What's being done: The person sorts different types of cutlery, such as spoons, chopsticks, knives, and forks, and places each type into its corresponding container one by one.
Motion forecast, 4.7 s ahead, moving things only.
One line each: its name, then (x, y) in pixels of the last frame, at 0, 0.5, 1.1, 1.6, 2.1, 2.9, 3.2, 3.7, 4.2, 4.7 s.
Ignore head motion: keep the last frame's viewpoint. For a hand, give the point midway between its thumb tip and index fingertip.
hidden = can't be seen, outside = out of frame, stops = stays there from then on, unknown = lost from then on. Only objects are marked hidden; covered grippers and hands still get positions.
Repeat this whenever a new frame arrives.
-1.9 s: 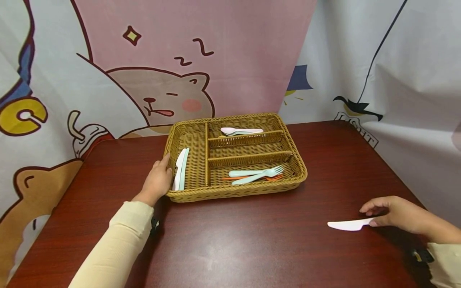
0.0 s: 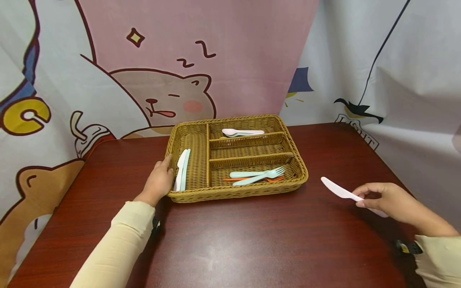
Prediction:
pale pink plastic knife: (354, 197) (336, 180) (309, 158) (283, 148) (258, 142) (220, 145) (206, 149) (189, 155) (184, 160) (183, 160)
right hand: (362, 203) (342, 185) (313, 162) (288, 152) (263, 145) (223, 148) (209, 150) (192, 156) (186, 161) (186, 161)

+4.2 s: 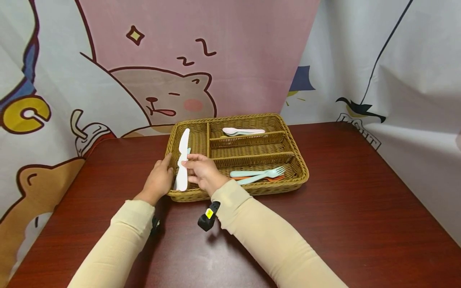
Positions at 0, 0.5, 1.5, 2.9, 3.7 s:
pale pink plastic knife: (184, 159) (183, 159) (182, 165) (179, 171) (178, 170)
right hand: (186, 160) (186, 160) (185, 166) (185, 173) unknown

